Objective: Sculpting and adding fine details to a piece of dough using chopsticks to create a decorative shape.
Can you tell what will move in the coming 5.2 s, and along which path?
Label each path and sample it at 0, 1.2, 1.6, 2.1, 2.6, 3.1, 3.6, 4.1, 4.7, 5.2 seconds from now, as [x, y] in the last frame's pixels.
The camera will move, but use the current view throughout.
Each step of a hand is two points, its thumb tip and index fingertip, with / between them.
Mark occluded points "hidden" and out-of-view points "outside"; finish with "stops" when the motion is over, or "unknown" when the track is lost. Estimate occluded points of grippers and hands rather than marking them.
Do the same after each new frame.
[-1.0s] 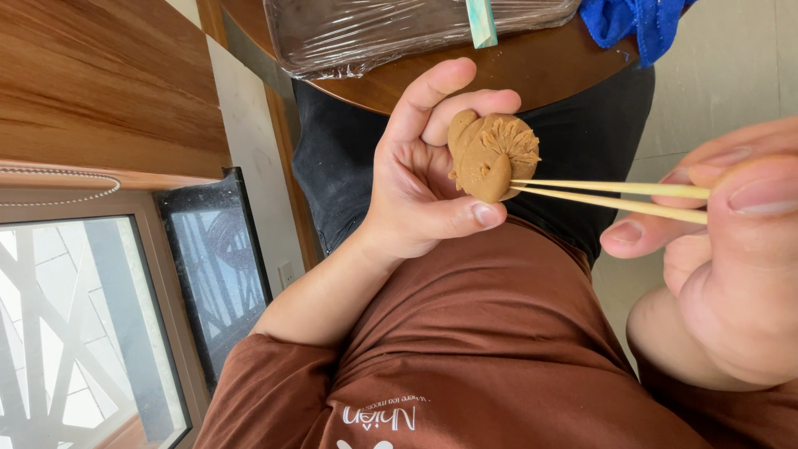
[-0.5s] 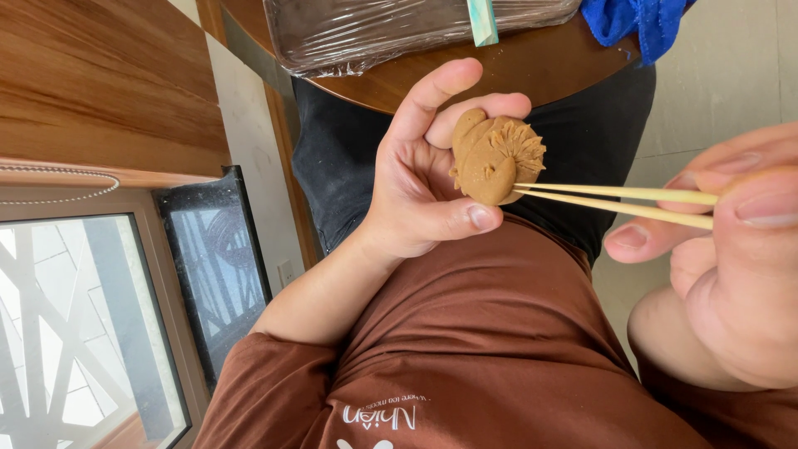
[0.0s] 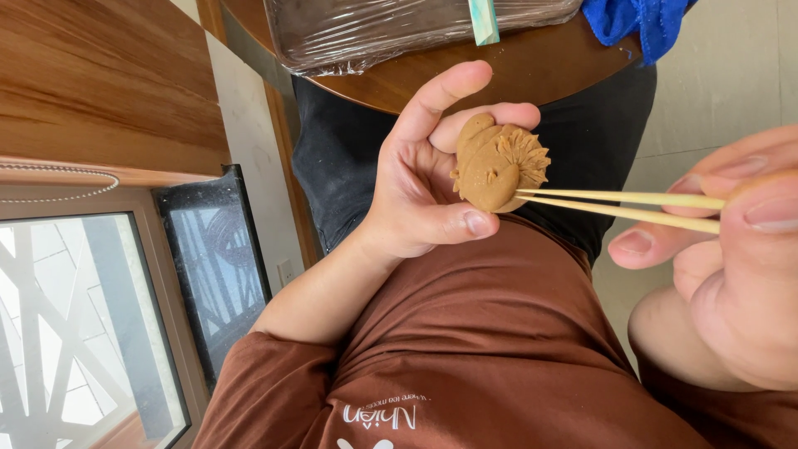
brown sculpted dough piece: [500, 162] [506, 174] [506, 174] [507, 170] [501, 147] [457, 98] [436, 80] [454, 86] [469, 101] [469, 104]
pair of pale wooden chopsticks: [688, 211] [704, 218] [703, 216] [708, 217] [742, 191] [765, 23] [777, 53] [694, 208] [593, 223] [596, 230]
left hand: [488, 226]/[476, 69] [492, 235]/[487, 64] [495, 235]/[481, 64] [496, 232]/[476, 63] [500, 206]/[458, 55] [477, 131]/[407, 55] [459, 119]/[380, 25] [474, 132]/[405, 29] [492, 150]/[419, 40] [494, 153]/[419, 42]
right hand: [744, 200]/[737, 205] [756, 198]/[755, 207] [754, 189]/[756, 204] [779, 189]/[739, 209] [718, 182]/[726, 241] outside/[751, 5] [793, 18]/[765, 32] [635, 156]/[643, 120] [535, 151]/[526, 122] [542, 157]/[530, 133]

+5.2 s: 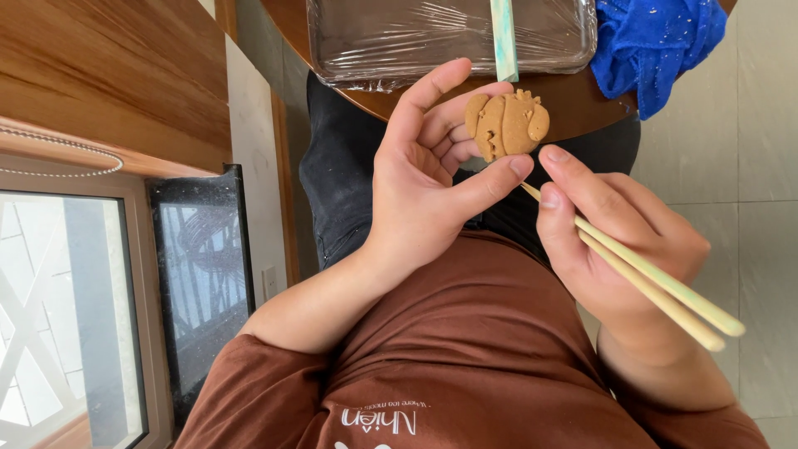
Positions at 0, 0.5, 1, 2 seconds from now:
brown sculpted dough piece: [506, 125] [522, 140] [536, 159] [514, 147]
pair of pale wooden chopsticks: [606, 248] [737, 234] [678, 254] [733, 250]
left hand: [524, 169]/[467, 66] [515, 176]/[502, 95] [525, 196]/[520, 111] [530, 202]/[468, 79]
right hand: [562, 179]/[553, 157] outside/[741, 240] [761, 297]/[723, 249] outside/[761, 236]

